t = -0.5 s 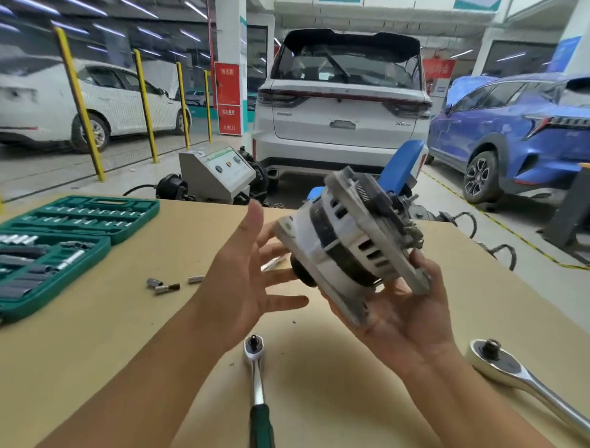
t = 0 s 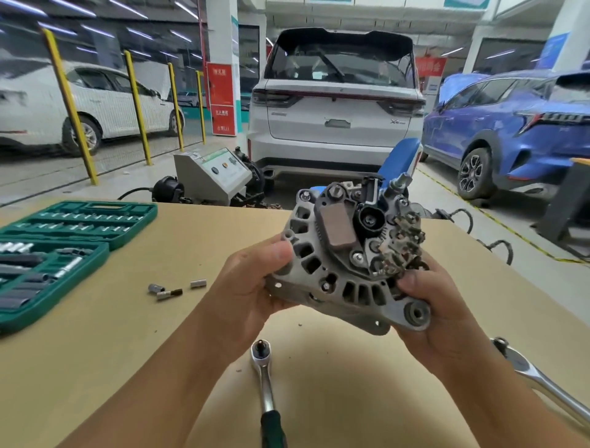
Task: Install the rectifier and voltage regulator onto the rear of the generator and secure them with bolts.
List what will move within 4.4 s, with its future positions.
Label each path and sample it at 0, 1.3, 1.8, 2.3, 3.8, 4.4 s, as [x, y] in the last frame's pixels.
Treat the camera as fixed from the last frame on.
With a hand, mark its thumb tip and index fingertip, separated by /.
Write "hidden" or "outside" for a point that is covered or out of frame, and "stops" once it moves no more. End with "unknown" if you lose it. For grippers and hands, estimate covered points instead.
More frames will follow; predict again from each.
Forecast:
silver metal alternator: [350, 254] [288, 282] [331, 282] [326, 286] [355, 260] [335, 274]
left hand: [297, 251]/[316, 243] [212, 235]/[255, 218] [284, 221]/[304, 235] [275, 227]/[291, 248] [278, 224]/[307, 252] [292, 234]/[299, 279]
right hand: [396, 282]/[365, 242] [300, 350]/[347, 250] [368, 319]/[371, 231] [372, 319]/[362, 241] [401, 263]/[349, 258] [376, 261]/[344, 269]

